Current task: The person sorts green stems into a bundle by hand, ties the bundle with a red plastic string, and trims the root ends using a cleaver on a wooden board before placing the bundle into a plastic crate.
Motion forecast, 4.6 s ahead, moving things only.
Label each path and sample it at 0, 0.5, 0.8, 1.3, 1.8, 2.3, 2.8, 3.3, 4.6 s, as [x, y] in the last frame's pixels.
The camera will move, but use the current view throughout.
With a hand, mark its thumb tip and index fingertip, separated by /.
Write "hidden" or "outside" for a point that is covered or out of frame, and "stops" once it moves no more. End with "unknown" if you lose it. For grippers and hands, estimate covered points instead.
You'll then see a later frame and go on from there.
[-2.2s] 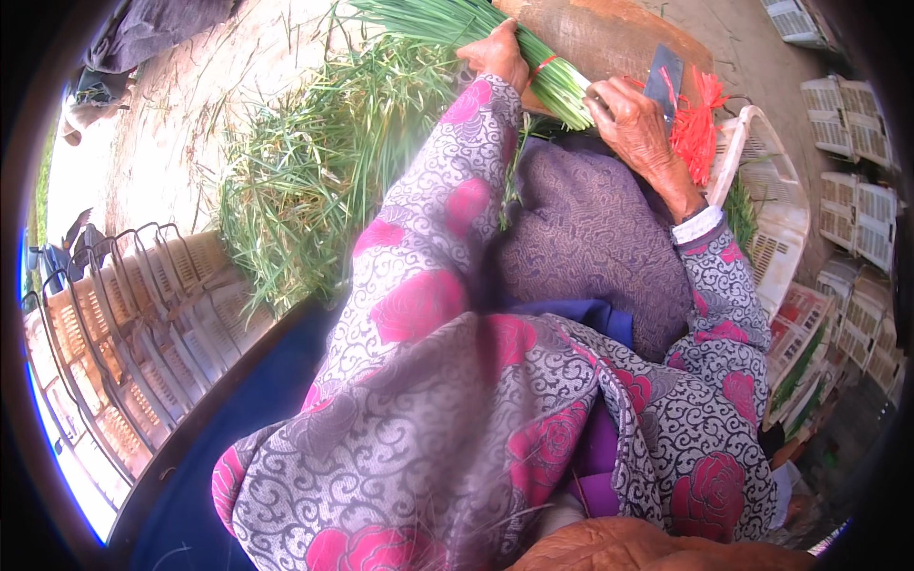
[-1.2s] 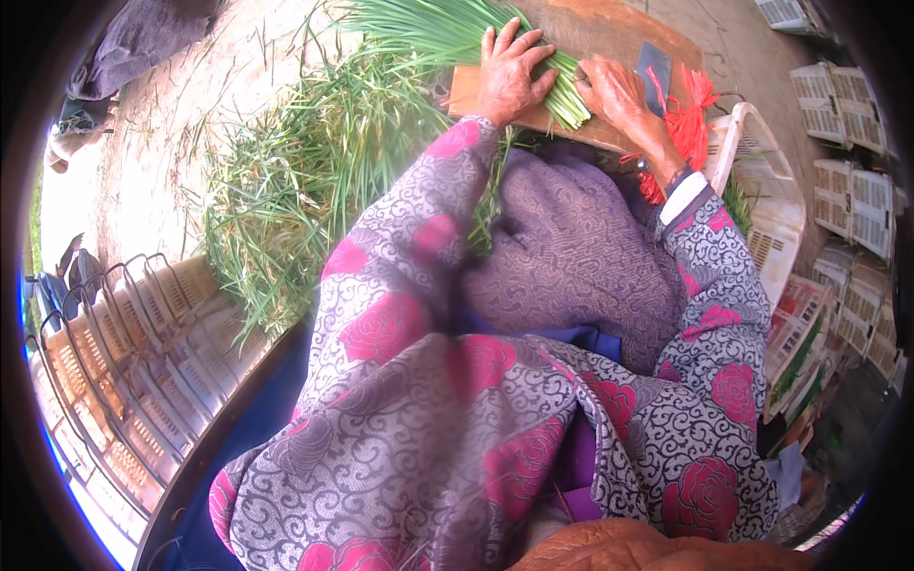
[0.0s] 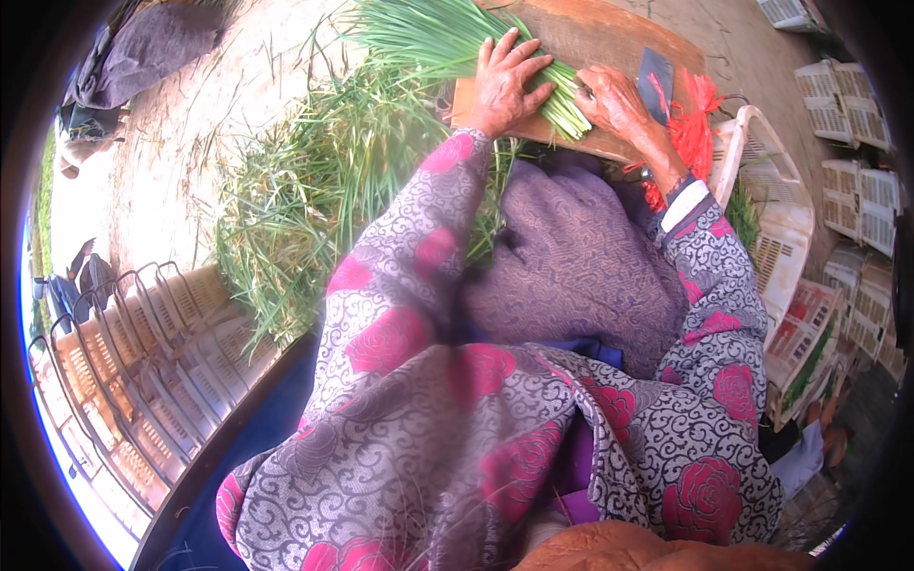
bundle of green chives tied with red string: [483, 46] [489, 47] [489, 45] [486, 53] [480, 50] [433, 83] [432, 84] [434, 95] [424, 112]
steel cleaver: [654, 83] [654, 83] [654, 83] [654, 83] [654, 83] [669, 87] [706, 81] [609, 83] [558, 60]
bunch of red plastic strings: [691, 128] [691, 128] [691, 128] [691, 128] [691, 128] [691, 128] [670, 161] [675, 142] [680, 135]
left hand: [553, 86]/[551, 58] [550, 87]/[555, 73] [549, 86]/[557, 79] [533, 93]/[567, 64] [541, 97]/[562, 52] [548, 114]/[527, 38] [546, 112]/[524, 45] [547, 96]/[515, 55] [526, 98]/[497, 71]
right hand: [579, 92]/[584, 86] [590, 95]/[590, 89] [584, 94]/[588, 91] [627, 181]/[617, 174] [649, 137]/[663, 115] [663, 118]/[675, 104] [684, 96]/[688, 91] [616, 114]/[616, 118] [580, 99]/[589, 100]

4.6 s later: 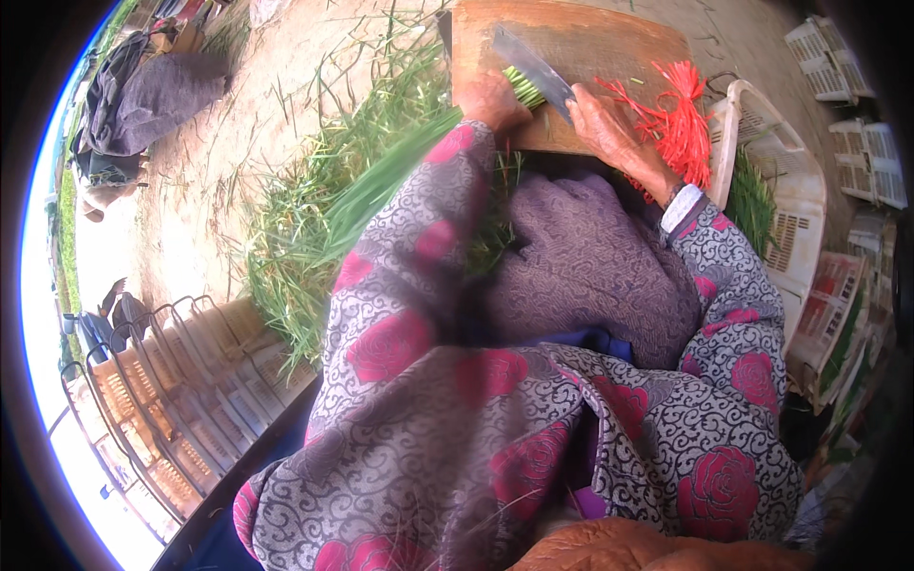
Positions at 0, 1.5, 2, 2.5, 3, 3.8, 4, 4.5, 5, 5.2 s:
bundle of green chives tied with red string: [428, 137] [455, 146] [424, 187] [425, 198] [355, 243] [354, 251] [346, 256] [355, 244] [379, 250] [387, 248]
steel cleaver: [536, 71] [527, 48] [488, 98] [486, 140] stops
left hand: [522, 111]/[491, 90] [487, 155]/[448, 124] [441, 202]/[419, 152] [460, 210]/[429, 157] [391, 251]/[354, 192] [406, 253]/[366, 200] [389, 261]/[353, 200] [316, 237]/[367, 172] [341, 236]/[407, 192] [351, 228]/[413, 189]
right hand: [568, 105]/[577, 104] [553, 66]/[561, 65] [526, 106]/[526, 102] [473, 121]/[462, 98] outside [401, 179]/[400, 170] [498, 45]/[506, 30] [435, 72]/[440, 32] [339, 120]/[344, 106] [414, 29]/[409, 21]

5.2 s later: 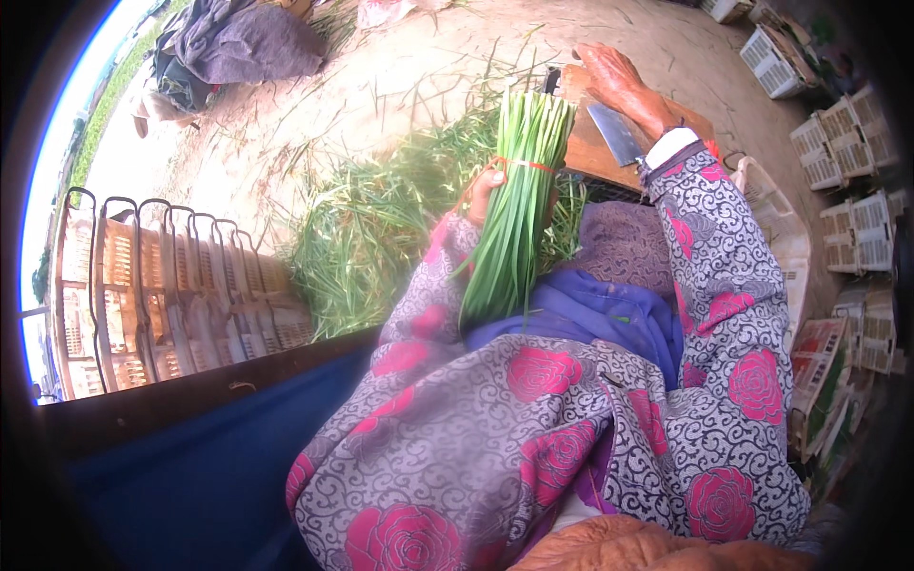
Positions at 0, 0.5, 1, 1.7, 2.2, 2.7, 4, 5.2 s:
bundle of green chives tied with red string: [514, 203] [506, 204] [504, 201] [505, 205] [509, 207] [509, 216] [487, 186] [490, 181]
left hand: [498, 173]/[544, 167] [485, 173]/[542, 174] [492, 176]/[517, 163] [495, 184]/[508, 166] [487, 192]/[506, 168] [504, 200]/[524, 175] [465, 153]/[544, 142] [473, 147]/[543, 146]
right hand: [579, 66]/[575, 61] [563, 68]/[562, 60] [534, 125]/[540, 120] [534, 130]/[540, 130] [589, 93]/[590, 76] [556, 132]/[551, 114] [589, 93]/[591, 94] [548, 71]/[544, 62]

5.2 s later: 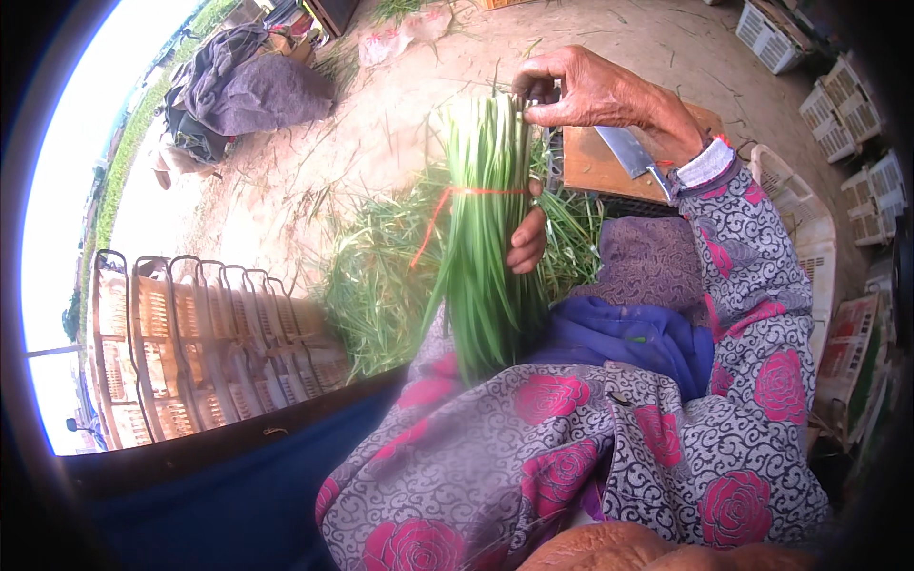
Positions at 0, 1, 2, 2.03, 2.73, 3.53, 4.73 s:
bundle of green chives tied with red string: [486, 233] [482, 232] [455, 175] [456, 174] [470, 170] [476, 172] hidden
left hand: [467, 200]/[534, 192] [455, 193]/[530, 176] [373, 170]/[389, 155] [374, 169]/[390, 154] [386, 172]/[403, 155] [393, 166]/[410, 153] unknown
right hand: [530, 113]/[526, 103] [568, 138]/[561, 132] [610, 186]/[605, 187] [603, 190]/[599, 190] [544, 339]/[525, 339] [492, 339]/[510, 339] [537, 199]/[549, 185]

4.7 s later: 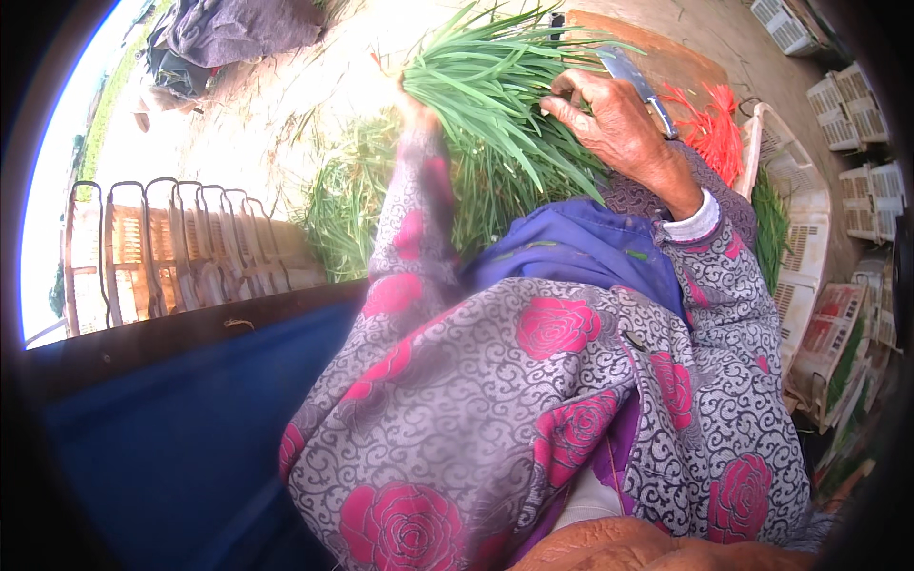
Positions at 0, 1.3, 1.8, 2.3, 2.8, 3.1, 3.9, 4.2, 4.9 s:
bundle of green chives tied with red string: hidden [485, 88] [481, 76] [482, 55] [490, 59] [463, 81] [423, 133] [426, 138] [421, 143]
right hand: [545, 103]/[560, 92] [537, 112]/[543, 106] [498, 240]/[475, 234] [604, 200]/[603, 198] [609, 147]/[618, 162] [636, 190]/[628, 193] [482, 176]/[509, 186] [474, 164]/[496, 168] [449, 262]/[467, 253]

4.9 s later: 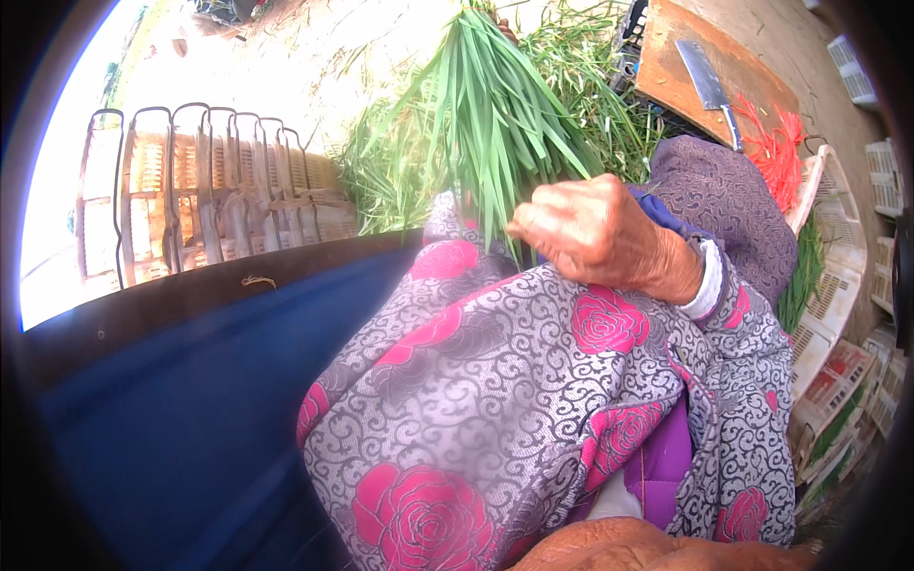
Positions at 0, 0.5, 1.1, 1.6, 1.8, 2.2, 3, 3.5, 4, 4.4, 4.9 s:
bundle of green chives tied with red string: [488, 97] [457, 120] [495, 118] [496, 120] [501, 120] [515, 34] [807, 336] [764, 412] [782, 407] [782, 407] hidden
left hand: [434, 148]/[454, 142] [431, 142]/[449, 138] [425, 135]/[445, 131] [423, 130]/[443, 126] [422, 127]/[442, 123] outside [829, 291]/[844, 283] unknown
right hand: [519, 236]/[539, 231] [636, 107]/[627, 90] [527, 129]/[515, 113] [522, 137]/[531, 134] [540, 240]/[535, 242] [700, 154]/[714, 123] [775, 356]/[778, 334] [679, 417]/[657, 415] [688, 415]/[681, 431] [731, 371]/[735, 388] [645, 242]/[646, 246]

